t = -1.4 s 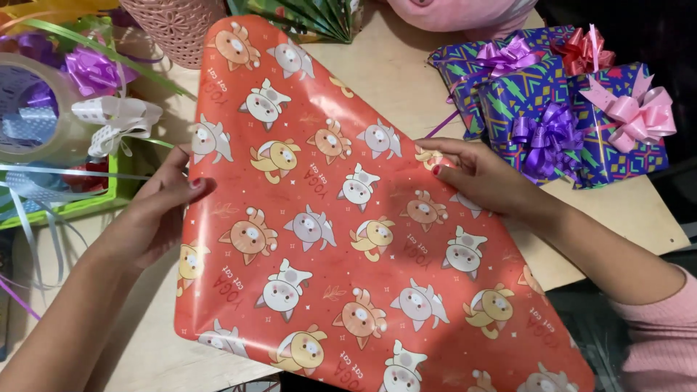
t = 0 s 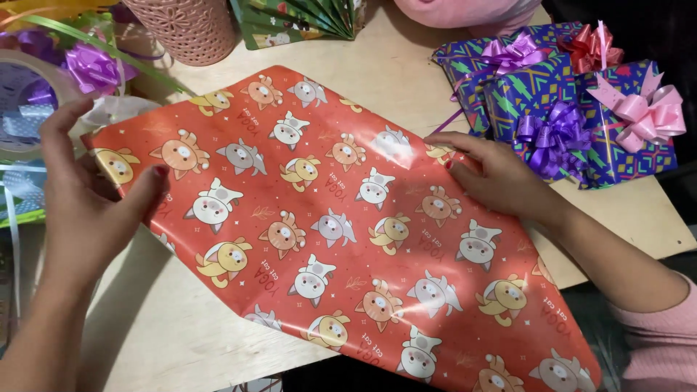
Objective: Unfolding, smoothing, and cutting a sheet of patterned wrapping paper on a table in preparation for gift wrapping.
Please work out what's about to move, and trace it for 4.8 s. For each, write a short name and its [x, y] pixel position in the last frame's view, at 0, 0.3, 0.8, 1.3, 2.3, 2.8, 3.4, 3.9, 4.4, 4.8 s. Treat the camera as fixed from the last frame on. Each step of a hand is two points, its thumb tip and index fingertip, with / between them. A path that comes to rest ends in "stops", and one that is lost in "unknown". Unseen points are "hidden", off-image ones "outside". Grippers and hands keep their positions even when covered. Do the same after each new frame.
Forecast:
red cat-patterned wrapping paper: [343, 229] [349, 228] [353, 214] [361, 205] [334, 202] stops
left hand: [158, 169]/[101, 114] [203, 178]/[174, 113] [175, 157]/[175, 101] [236, 133]/[211, 111] [340, 168]/[315, 146] [360, 176]/[384, 129] [371, 187]/[383, 136] [370, 193]/[375, 123] [370, 193]/[362, 107] [370, 191]/[368, 112]
right hand: [456, 161]/[426, 143] [464, 164]/[427, 145] [472, 171]/[437, 154] [454, 190]/[442, 155] [420, 211]/[414, 165] [425, 175]/[408, 149] [399, 115]/[374, 104] [382, 134]/[378, 97] [362, 98]/[359, 62] [361, 84]/[356, 46]

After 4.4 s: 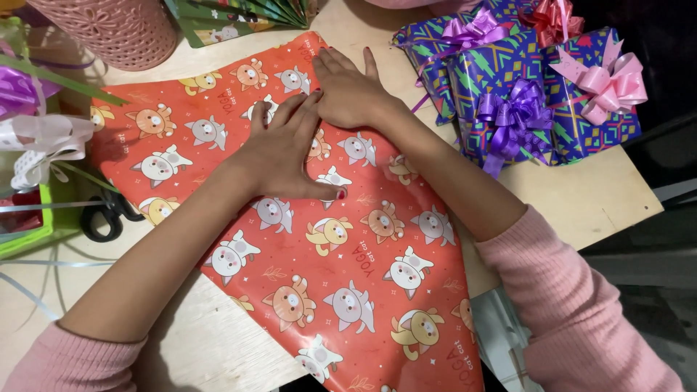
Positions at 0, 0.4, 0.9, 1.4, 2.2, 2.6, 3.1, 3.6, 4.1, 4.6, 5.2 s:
red cat-patterned wrapping paper: [300, 207] [300, 206] [300, 207] [299, 207] [299, 210] [299, 188] [296, 182] [294, 181] [296, 179] [306, 191] [329, 199]
left hand: [341, 197]/[323, 104] [340, 195]/[329, 110] [341, 197]/[330, 104] [342, 196]/[329, 107] [343, 196]/[328, 119] [348, 130]/[345, 92] [364, 127]/[371, 91] [373, 143]/[372, 91] [376, 147]/[372, 89] [378, 154]/[368, 89] [389, 148]/[373, 88]
right hand: [322, 93]/[316, 54] [319, 79]/[310, 37] [319, 84]/[312, 48] [327, 103]/[335, 67] [367, 200]/[378, 138] [355, 180]/[369, 120] [357, 181]/[371, 121] [403, 174]/[404, 122] [430, 174]/[410, 142] [453, 213]/[433, 195] [480, 202]/[451, 191]

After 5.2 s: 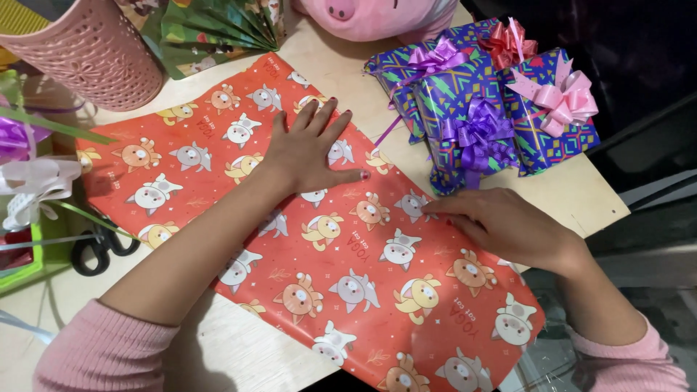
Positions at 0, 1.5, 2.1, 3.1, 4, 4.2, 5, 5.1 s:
red cat-patterned wrapping paper: [310, 220] [339, 262] [267, 256] [256, 246] [245, 239] stops
left hand: [365, 169]/[348, 114] [250, 178]/[217, 164] [313, 235]/[323, 184] [366, 203]/[357, 145] [352, 194]/[346, 130] [352, 192]/[345, 129] [343, 183]/[334, 118] [342, 182]/[334, 118]
right hand: [452, 216]/[425, 207] [452, 171]/[410, 154] [370, 149]/[347, 143] [394, 101]/[383, 78] [441, 128]/[457, 41] [437, 149]/[441, 54] [458, 182]/[461, 61] [460, 186]/[475, 56]

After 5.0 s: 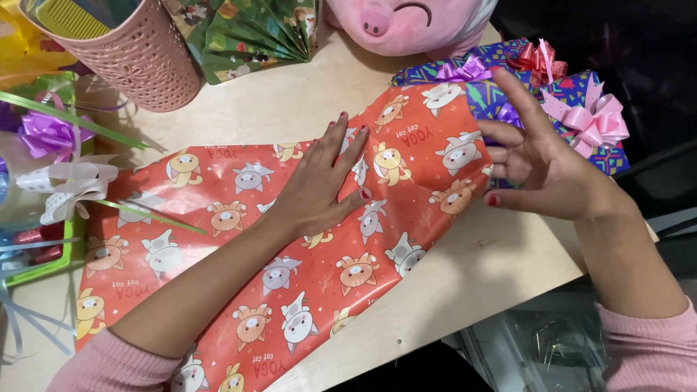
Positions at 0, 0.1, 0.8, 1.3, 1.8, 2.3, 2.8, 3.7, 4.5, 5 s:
red cat-patterned wrapping paper: [272, 240] [274, 240] [281, 241] [275, 233] [284, 227] [264, 225] [271, 220] [286, 222] [296, 222] [296, 217]
left hand: [372, 193]/[367, 129] [372, 192]/[367, 130] [366, 186]/[365, 131] [361, 178]/[389, 150] [375, 184]/[379, 134] [410, 136]/[390, 129] [400, 134]/[381, 83] [393, 91]/[370, 91] [373, 75]/[374, 71] [366, 72]/[366, 61]
right hand: [488, 198]/[497, 82] [489, 202]/[513, 78] [491, 188]/[525, 154] [497, 205]/[505, 149] [514, 179]/[526, 162] [476, 226]/[482, 189] [470, 202]/[465, 171] [474, 192]/[493, 167] [514, 236]/[545, 222] [519, 247]/[536, 244]

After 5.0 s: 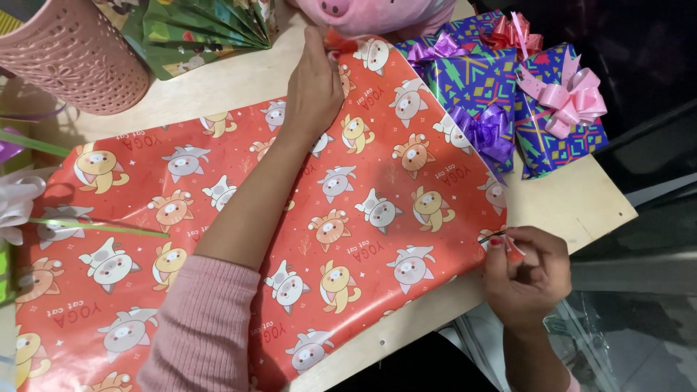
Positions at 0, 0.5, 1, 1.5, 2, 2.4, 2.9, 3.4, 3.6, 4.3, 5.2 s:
red cat-patterned wrapping paper: [261, 223] [271, 222] [262, 221] [268, 220] [229, 228] [225, 233] [232, 234] [232, 232] [233, 232] [237, 234] [260, 219]
blue gift with dark purple bow: [475, 103] [475, 103] [475, 103] [475, 103] [475, 103] [475, 103] [475, 103] [475, 103] [475, 103] [475, 118] [554, 84]
left hand: [327, 57]/[325, 44] [318, 43]/[315, 39] [315, 46]/[313, 39] [316, 43]/[310, 37] [299, 32]/[304, 56] [315, 61]/[304, 62] [298, 68]/[287, 70] [273, 91]/[269, 87] [278, 86]/[270, 87] [280, 65]/[281, 56] [440, 75]/[455, 22]
right hand: [499, 238]/[516, 234] [434, 263]/[456, 219] [433, 280]/[455, 260] [409, 283]/[434, 244] [407, 290]/[397, 288] [408, 292]/[356, 272] [413, 296]/[360, 285] [412, 297]/[361, 286] [406, 312]/[374, 267] [431, 194]/[492, 105] [522, 148]/[674, 26]

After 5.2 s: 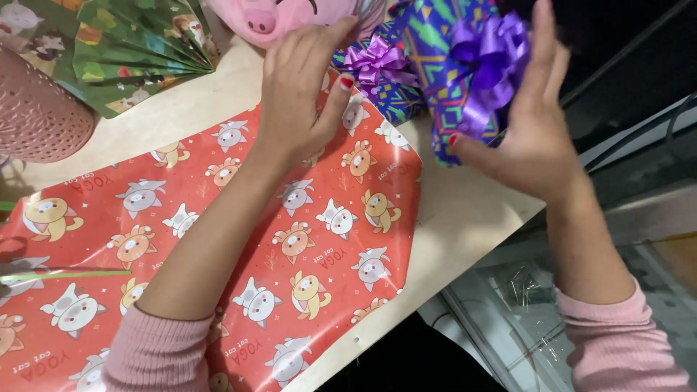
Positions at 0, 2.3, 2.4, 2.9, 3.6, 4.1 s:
blue gift with dark purple bow: [463, 71] [381, 65] stops
blue gift with pink bow: [491, 88] [491, 88] [491, 88] [491, 88] [494, 98] [508, 82]
pink plush pig: [292, 17] [269, 4] [266, 4] [264, 5] [274, 7] [274, 7]
left hand: [348, 79]/[356, 27] [262, 57]/outside [272, 60]/outside [283, 66]/outside [389, 110]/[368, 72] [415, 172]/[406, 155]

